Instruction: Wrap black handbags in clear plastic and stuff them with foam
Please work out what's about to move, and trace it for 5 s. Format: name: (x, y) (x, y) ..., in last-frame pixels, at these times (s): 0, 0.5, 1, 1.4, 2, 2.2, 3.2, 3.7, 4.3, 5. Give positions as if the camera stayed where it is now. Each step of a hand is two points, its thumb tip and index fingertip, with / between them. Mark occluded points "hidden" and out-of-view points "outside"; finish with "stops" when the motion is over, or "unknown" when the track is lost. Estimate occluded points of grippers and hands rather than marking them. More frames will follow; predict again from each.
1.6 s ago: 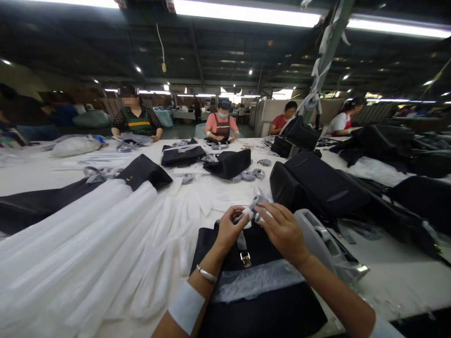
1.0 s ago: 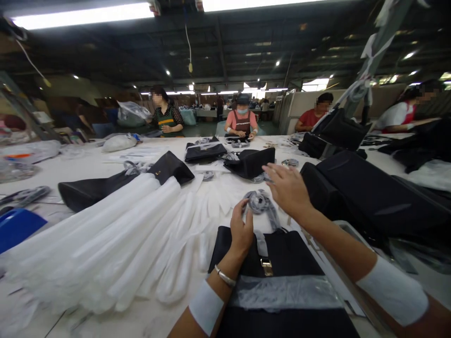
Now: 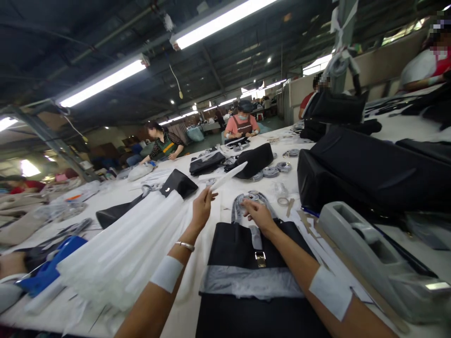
black handbag with gold clasp: (257, 280) (266, 293) (263, 285) (263, 287) (262, 283) (263, 283) (263, 287) (262, 284) (262, 283) (266, 279)
white foam strip: (227, 177) (351, 148) (347, 207) (296, 219) (298, 223) (296, 231) (312, 252) (309, 248) (306, 246) (324, 265)
left hand: (211, 191)/(213, 187) (271, 226)/(272, 219) (289, 216)/(289, 219) (288, 210)/(279, 223) (289, 210)/(290, 217) (285, 207)/(286, 214) (284, 207)/(287, 213) (281, 207)/(285, 212) (282, 206)/(288, 209) (288, 214)/(289, 211)
right hand: (244, 201)/(241, 199) (299, 188)/(301, 189) (318, 229)/(316, 229) (314, 260)/(309, 253) (299, 254)/(301, 251) (314, 268)/(303, 256) (337, 283)/(343, 288) (320, 294)/(318, 296) (329, 305)/(324, 304) (292, 231)/(291, 234)

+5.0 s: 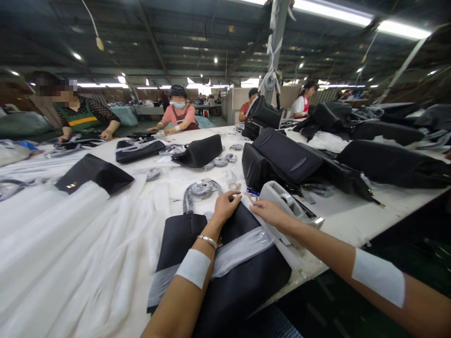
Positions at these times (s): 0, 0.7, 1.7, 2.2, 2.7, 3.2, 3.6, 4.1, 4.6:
black handbag with gold clasp: (223, 259) (221, 263) (220, 267) (231, 254) (226, 257) (219, 260) (218, 263) (215, 263) (215, 244)
white foam strip: (268, 229) (272, 235) (272, 231) (259, 216) stops
white foam strip: hidden hidden hidden hidden hidden (153, 193) (154, 172) (158, 218) (155, 238)
left hand: (241, 196)/(240, 193) (246, 198)/(250, 196) (252, 202)/(245, 206) (247, 211)/(243, 211) unknown
right hand: (245, 208)/(243, 212) (254, 216)/(249, 213) (297, 258)/(281, 234) (261, 257)/(257, 241) (177, 198)/(171, 196) (189, 194)/(186, 196) (173, 224)/(170, 211) (180, 208)/(180, 210) (160, 222)/(146, 236)

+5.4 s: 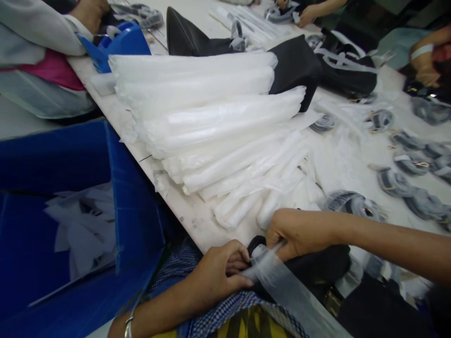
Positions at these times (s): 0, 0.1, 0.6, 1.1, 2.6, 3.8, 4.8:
black handbag with gold clasp: (331, 296) (331, 296) (336, 293) (339, 304) (341, 323) stops
white foam strip: (262, 263) (259, 265) (266, 262) (276, 272) (272, 271) stops
left hand: (254, 288)/(249, 264) (253, 285)/(253, 258) (234, 277)/(251, 260) (250, 264)/(254, 263) (289, 257)/(276, 247) (260, 152)/(267, 142) (265, 154)/(263, 146)
right hand: (281, 263)/(283, 260) (274, 264)/(280, 262) (311, 271)/(304, 264) (310, 275)/(299, 263) (360, 237)/(333, 212) (353, 242)/(330, 225) (340, 236)/(321, 224)

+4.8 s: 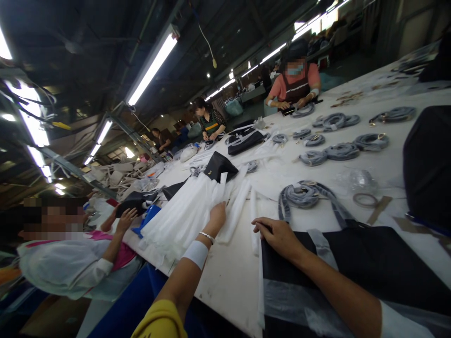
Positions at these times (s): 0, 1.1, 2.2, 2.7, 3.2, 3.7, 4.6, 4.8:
brown hang tag with string: hidden (214, 176) (282, 244) (275, 236) (271, 228) (255, 215) (248, 214) (253, 219)
left hand: (228, 210)/(226, 206) (212, 173)/(214, 175) (266, 217)/(269, 216) (265, 217)/(266, 219) (271, 216)/(271, 213) (240, 197)/(244, 201) (228, 183)/(229, 185) (238, 186)/(241, 189)
right hand: (258, 224)/(251, 225) (259, 217)/(253, 216) (267, 212)/(254, 206) (277, 202)/(264, 199) (272, 207)/(258, 201) (274, 206)/(266, 200) (261, 216)/(258, 221) (269, 208)/(264, 197)

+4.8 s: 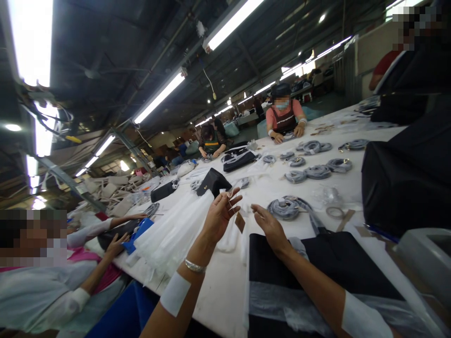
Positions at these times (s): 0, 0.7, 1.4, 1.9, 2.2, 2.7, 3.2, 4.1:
brown hang tag with string: (240, 222) (247, 218) (253, 209) (258, 214) (259, 214) (262, 218) (255, 223) (280, 213)
left hand: (229, 194)/(231, 198) (241, 194)/(242, 199) (239, 196)/(240, 199) (251, 203)/(248, 199) (261, 212)/(263, 207) (262, 215)/(262, 218) (236, 194)/(238, 197) (254, 197)/(256, 202)
right hand: (254, 215)/(251, 207) (249, 221)/(246, 213) (260, 212)/(257, 209) (265, 207)/(265, 209) (267, 205)/(265, 207) (263, 208)/(260, 202) (261, 209)/(257, 203) (274, 199)/(271, 202)

